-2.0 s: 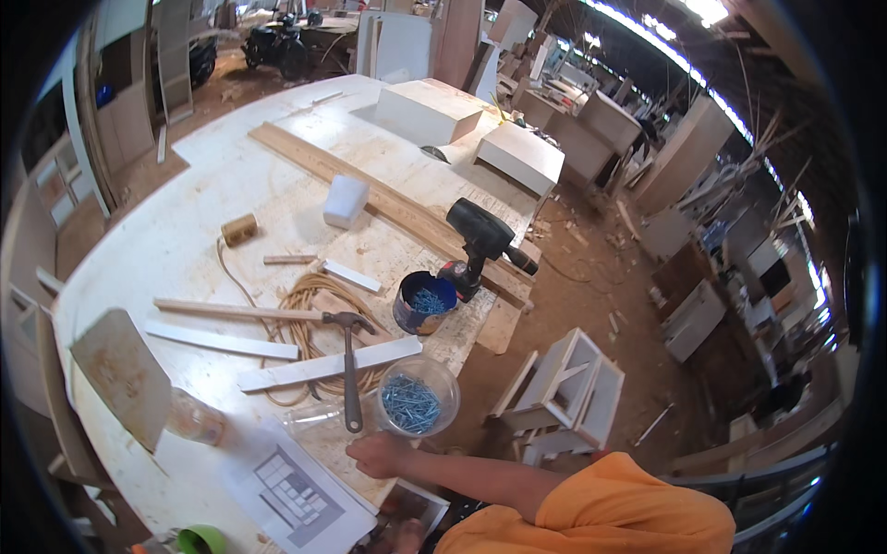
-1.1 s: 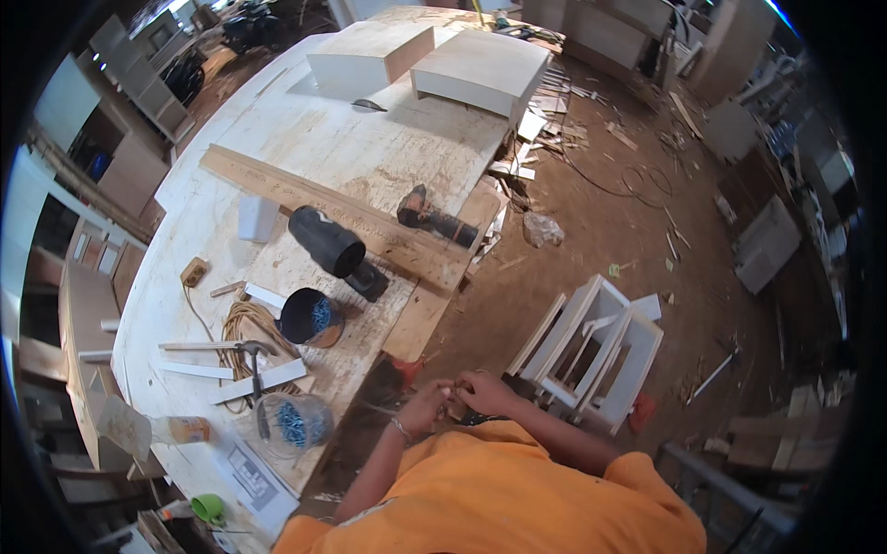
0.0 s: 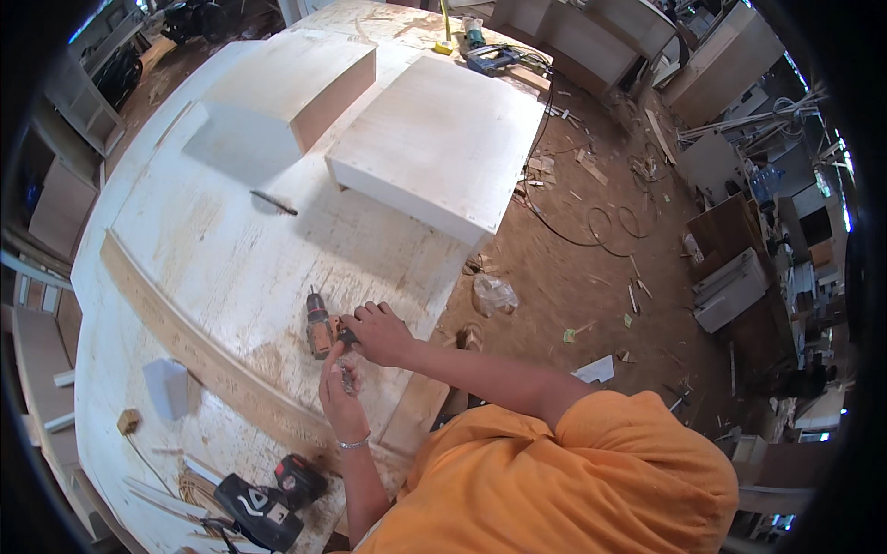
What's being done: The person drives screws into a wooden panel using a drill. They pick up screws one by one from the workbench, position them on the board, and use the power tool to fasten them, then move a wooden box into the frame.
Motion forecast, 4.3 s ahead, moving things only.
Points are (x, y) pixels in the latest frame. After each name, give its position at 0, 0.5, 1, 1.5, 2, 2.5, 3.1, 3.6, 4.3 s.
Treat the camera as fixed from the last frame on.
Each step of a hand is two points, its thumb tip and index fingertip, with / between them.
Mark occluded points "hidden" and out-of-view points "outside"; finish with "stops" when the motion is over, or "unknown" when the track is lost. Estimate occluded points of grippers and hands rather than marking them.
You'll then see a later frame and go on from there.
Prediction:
orange and black cordless drill: (323, 330) (333, 328) (333, 328) (333, 328) (333, 328) (333, 328) (333, 328) (308, 323) (592, 165)
small clear hardware packet: (348, 379) (436, 213) (427, 158) (423, 155) stops
left hand: (341, 365)/(340, 347) (454, 197)/(446, 197) (440, 147)/(427, 135) (451, 146)/(453, 150) (444, 147)/(450, 150) (429, 141)/(415, 141) (466, 352)/(457, 357) (471, 358)/(462, 357) (460, 153)/(449, 150)
right hand: (354, 337)/(347, 316) (466, 200)/(459, 190) (464, 138)/(458, 144) (461, 152)/(461, 156) (470, 140)/(480, 139) (459, 131)/(468, 149) (432, 233)/(427, 233) (341, 335)/(323, 305) (585, 197)/(577, 185)

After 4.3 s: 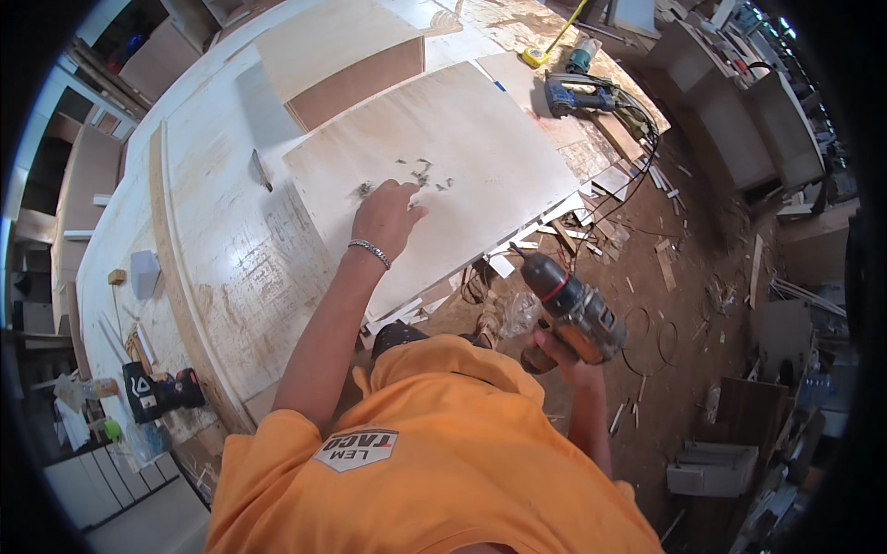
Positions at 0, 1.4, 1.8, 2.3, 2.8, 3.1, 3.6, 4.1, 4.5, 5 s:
orange and black cordless drill: (574, 310) (514, 320) (493, 324) (435, 301) (431, 303) (421, 304) (421, 311) (409, 323) (530, 318) (554, 353)
small dark screw: hidden (436, 296) (426, 310) (407, 306) (383, 314) (377, 315) (379, 314) hidden hidden hidden
left hand: (419, 208)/(412, 199) (412, 303)/(424, 295) (400, 314)/(416, 311) (393, 314)/(406, 303) (391, 324)/(415, 316) (373, 322)/(401, 319) (386, 319)/(410, 318) (384, 321)/(407, 325) (392, 320)/(389, 311) (443, 267)/(446, 261)
right hand: (535, 343)/(541, 320) (505, 353)/(505, 335) (504, 363)/(495, 333) (460, 334)/(459, 303) (462, 328)/(458, 302) (444, 325)/(451, 305) (446, 333)/(446, 305) (442, 329)/(436, 308) (530, 351)/(528, 315) (541, 375)/(548, 358)

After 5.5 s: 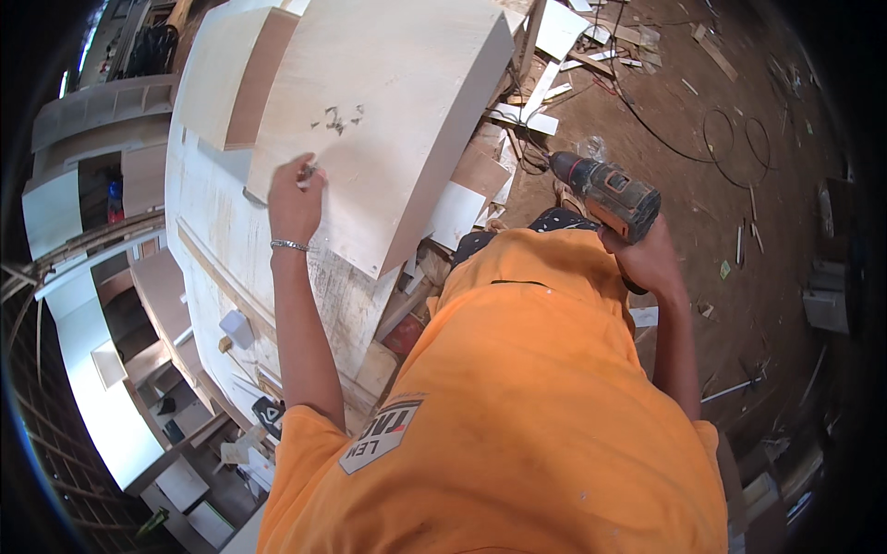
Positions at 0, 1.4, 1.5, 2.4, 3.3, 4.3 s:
orange and black cordless drill: (610, 195) (543, 186) (534, 192) (539, 219) (559, 212) (481, 110)
small dark screw: hidden hidden hidden hidden (444, 205) (426, 152)
left hand: (320, 172)/(312, 156) (330, 124)/(327, 123) (324, 136)/(321, 131) (384, 178)/(399, 177) (436, 196)/(453, 186) (453, 149)/(467, 138)
right hand: (604, 231)/(608, 204) (551, 230)/(540, 193) (546, 234)/(532, 193) (538, 257)/(536, 220) (554, 261)/(549, 230) (497, 156)/(515, 118)

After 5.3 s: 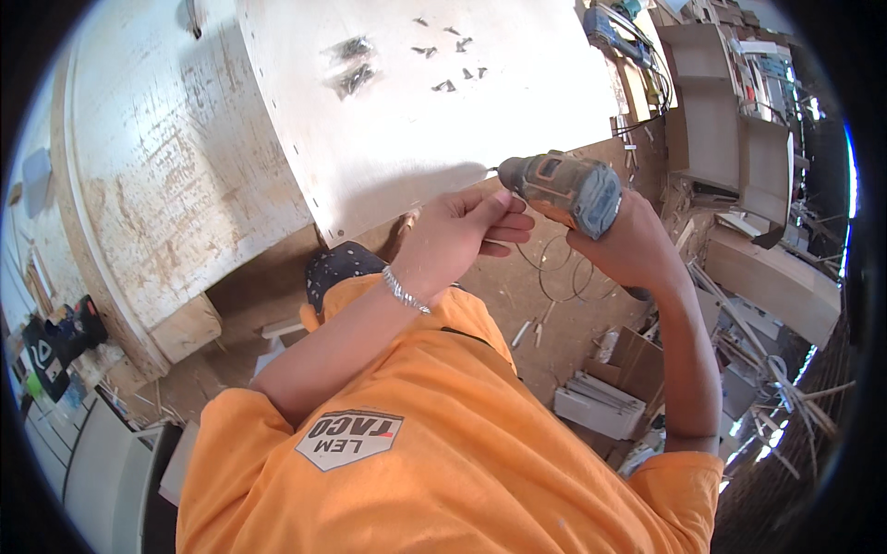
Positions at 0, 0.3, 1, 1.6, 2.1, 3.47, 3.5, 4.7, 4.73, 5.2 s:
orange and black cordless drill: (564, 191) (549, 203) (523, 330) (516, 263) (518, 236) (570, 256) (576, 256) (634, 217) (635, 213) (630, 191)
small dark screw: hidden hidden (452, 251) (432, 205) (435, 202) hidden hidden (415, 199) stops
left hand: (504, 190)/(513, 200) (431, 77)/(420, 71) (450, 244)/(460, 241) (425, 208)/(449, 196) (426, 205)/(454, 201) (434, 74)/(419, 69) (428, 74)/(414, 71) (567, 156)/(576, 160) (566, 155)/(575, 159) (560, 154)/(571, 156)
right hand: (576, 230)/(584, 210) (554, 243)/(564, 220) (502, 352)/(512, 332) (509, 306)/(512, 267) (514, 286)/(528, 242) (561, 287)/(561, 253) (567, 286)/(565, 253) (624, 245)/(622, 227) (625, 243)/(623, 225) (637, 224)/(635, 200)

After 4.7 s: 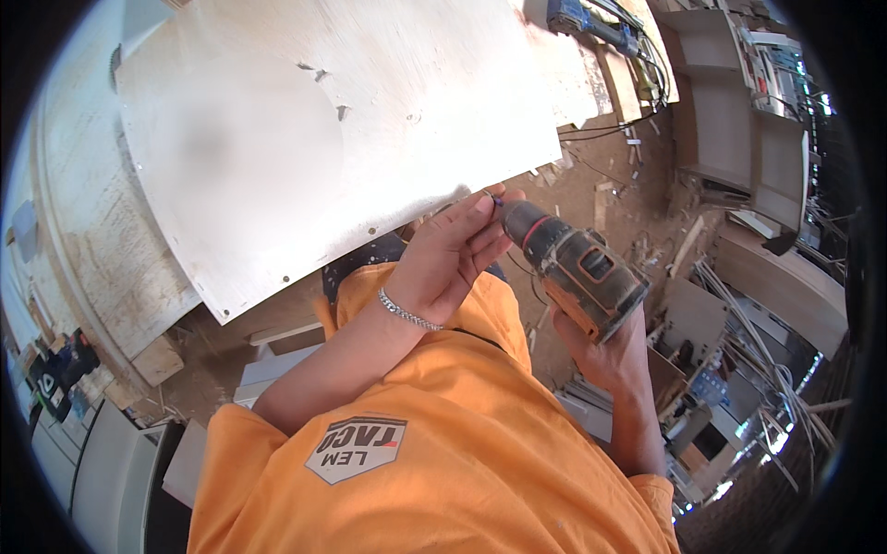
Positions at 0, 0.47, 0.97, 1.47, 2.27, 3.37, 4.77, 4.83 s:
orange and black cordless drill: (579, 270) (573, 242) (561, 244) (539, 252) (598, 302) (616, 218) (638, 271) (641, 265)
small dark screw: (492, 198) (480, 191) (466, 189) stops
small dark screw: hidden hidden hidden hidden (546, 202) (536, 163) stops
left hand: (482, 197)/(503, 195) (474, 195)/(495, 193) (340, 122)/(320, 116) (313, 123)/(302, 120) (524, 186)/(537, 199) (525, 176)/(548, 188) (541, 191)/(537, 184) (557, 188)/(553, 183)
right hand: (559, 310)/(561, 285) (575, 290)/(579, 252) (560, 285)/(557, 240) (549, 282)/(562, 254) (574, 321)/(583, 297) (617, 257)/(616, 217) (640, 298)/(632, 261) (642, 293)/(634, 256)

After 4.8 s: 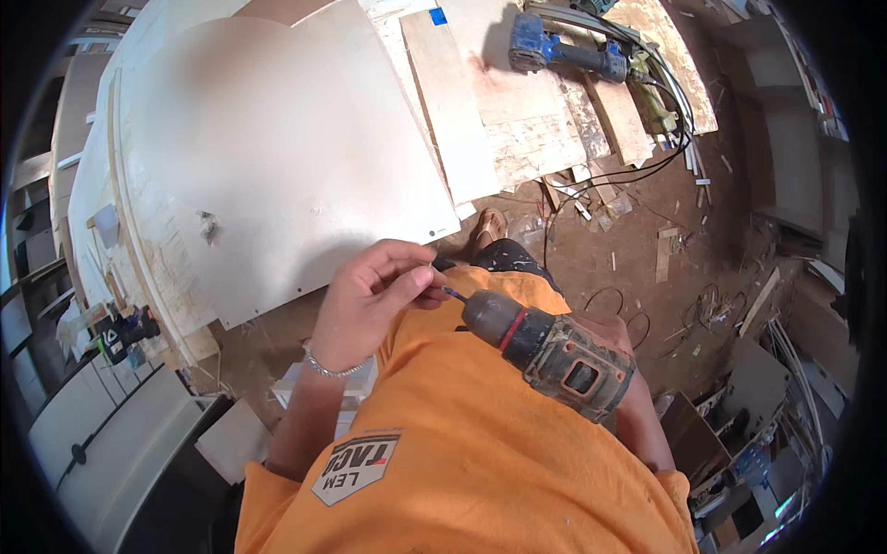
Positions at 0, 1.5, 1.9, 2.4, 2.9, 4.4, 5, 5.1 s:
orange and black cordless drill: (554, 353) (501, 233) (501, 227) (537, 223) (601, 249) (507, 195) (484, 179) (480, 183)
small dark screw: (438, 284) (427, 181) (425, 182) (431, 180) (431, 180) hidden hidden hidden
small dark screw: hidden hidden hidden hidden (429, 223) (437, 148) (435, 150) (423, 143)
left hand: (423, 271)/(435, 262) (421, 218)/(449, 230) (255, 216)/(236, 214) (245, 214)/(241, 220) (400, 213)/(399, 207) (421, 142)/(455, 145) (427, 155)/(464, 158) (421, 164)/(456, 170)
right hand: (548, 384)/(547, 341) (489, 279)/(504, 231) (486, 267)/(505, 243) (535, 275)/(535, 237) (596, 296)/(584, 250) (492, 240)/(505, 192) (465, 208)/(501, 189) (463, 208)/(499, 189)

